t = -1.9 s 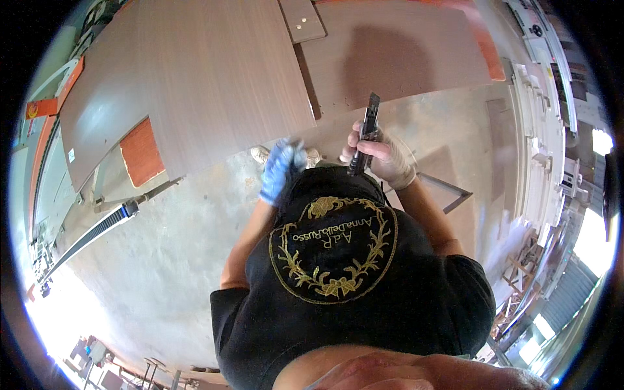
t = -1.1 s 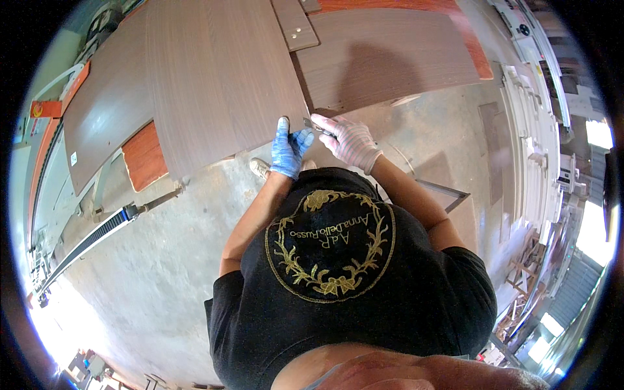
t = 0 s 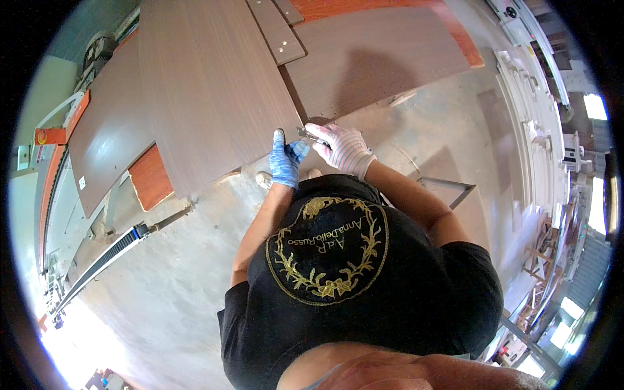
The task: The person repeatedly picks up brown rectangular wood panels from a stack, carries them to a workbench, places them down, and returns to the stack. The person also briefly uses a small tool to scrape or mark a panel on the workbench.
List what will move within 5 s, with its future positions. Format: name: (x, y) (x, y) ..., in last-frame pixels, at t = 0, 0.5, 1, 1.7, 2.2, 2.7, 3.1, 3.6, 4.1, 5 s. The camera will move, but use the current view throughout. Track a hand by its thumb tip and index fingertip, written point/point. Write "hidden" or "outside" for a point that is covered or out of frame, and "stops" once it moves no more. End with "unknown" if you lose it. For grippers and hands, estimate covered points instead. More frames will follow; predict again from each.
utility knife: (312, 136) (308, 130) (308, 132) (306, 130) (306, 125) (304, 122) (302, 114) (303, 119) (306, 125) (302, 96)
right hand: (319, 144)/(312, 124) (312, 137)/(308, 121) (312, 139)/(308, 122) (309, 135)/(305, 118) (308, 133)/(303, 117) (308, 128)/(302, 113) (303, 121)/(299, 106) (305, 126)/(300, 110) (307, 128)/(302, 113) (302, 108)/(299, 90)

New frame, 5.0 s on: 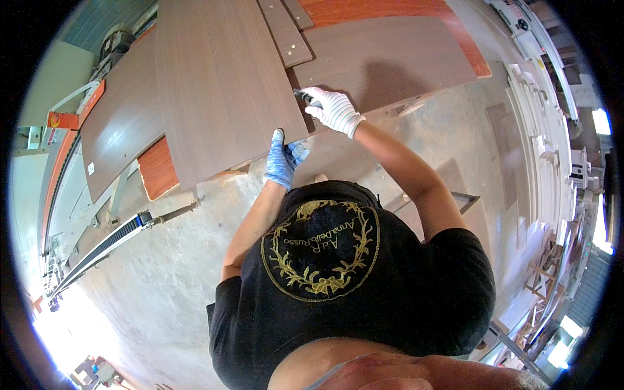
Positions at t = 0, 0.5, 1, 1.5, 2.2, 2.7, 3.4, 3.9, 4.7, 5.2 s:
utility knife: (308, 98) (335, 149) (334, 129) (341, 146) (332, 160) (209, 127) hidden hidden hidden hidden
plain brown wood panel: (222, 76) (220, 80) (215, 74) (214, 77) (216, 74) (216, 74) (216, 46) (217, 56) (260, 79) (218, 60)
left hand: (278, 129)/(295, 134) (276, 131)/(293, 135) (265, 134)/(285, 139) (260, 137)/(276, 141) (284, 145)/(302, 149) (209, 146)/(221, 139) (95, 93)/(98, 94) (169, 134)/(164, 118) (284, 130)/(284, 137) (164, 121)/(170, 116)
right hand: (308, 110)/(306, 92) (324, 157)/(308, 154) (315, 128)/(297, 126) (317, 155)/(302, 158) (328, 166)/(320, 161) (293, 26)/(284, 44) (270, 100)/(278, 80) (303, 131)/(303, 131) (416, 106)/(415, 100) (321, 25)/(328, 18)

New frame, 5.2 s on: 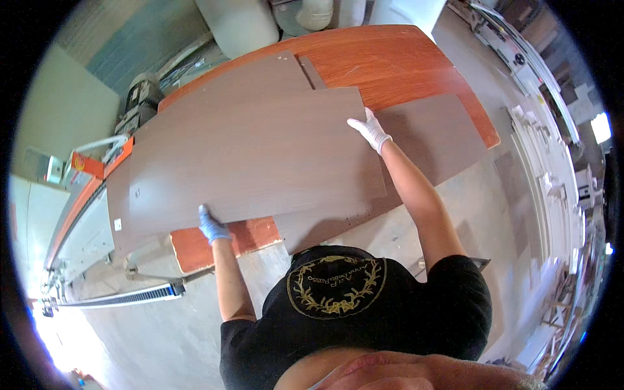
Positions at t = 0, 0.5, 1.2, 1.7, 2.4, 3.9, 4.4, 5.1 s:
plain brown wood panel: (255, 156) (265, 149) (293, 134) (293, 134) hidden hidden hidden hidden
brown wood panel with drilled holes: (409, 156) (409, 156) (390, 176) (388, 211) (253, 131) (383, 178) (400, 174) (424, 162)
large brown wood panel with corner label: (244, 83) (244, 83) (244, 83) (244, 83) (244, 83) (283, 245) (334, 270) (384, 248)
left hand: (201, 206)/(205, 200) (219, 211)/(227, 199) (298, 243)/(283, 246) (303, 339)/(296, 329) (215, 188)/(205, 210) (411, 209)/(420, 218) (345, 242)/(346, 236) (395, 234)/(410, 226)
right hand: (350, 121)/(354, 110) (361, 141)/(356, 139) (470, 132)/(476, 130) (477, 142)/(475, 146) (389, 118)/(385, 111) (506, 148)/(501, 150) (479, 152)/(478, 145) (485, 129)/(489, 126)

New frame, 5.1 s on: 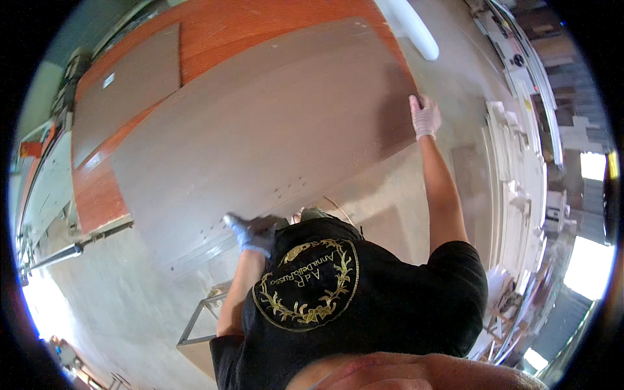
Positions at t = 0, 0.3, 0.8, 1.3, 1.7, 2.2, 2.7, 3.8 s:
brown wood panel with drilled holes: (268, 132) (237, 136) (198, 131) (198, 131) (198, 131) (198, 131) (172, 194) (193, 222)
large brown wood panel with corner label: (195, 231) (218, 226) (218, 226) hidden hidden hidden hidden (217, 258)
small brown wood panel with white label: (125, 88) (125, 88) (125, 88) (127, 83) (150, 92) (248, 114) (248, 119) (257, 115)
left hand: (226, 215)/(261, 206) (260, 205)/(278, 200) (88, 162)/(81, 169) (81, 146)/(86, 149) (88, 178)/(91, 174) (174, 248)/(168, 259) (244, 178)/(253, 179) (281, 168)/(280, 183)
right hand: (415, 100)/(425, 97) (341, 73)/(350, 57) (188, 75)/(204, 49) (180, 50)/(198, 45) (232, 43)/(252, 47) (317, 82)/(323, 57) (239, 37)/(247, 21) (220, 49)/(229, 41)

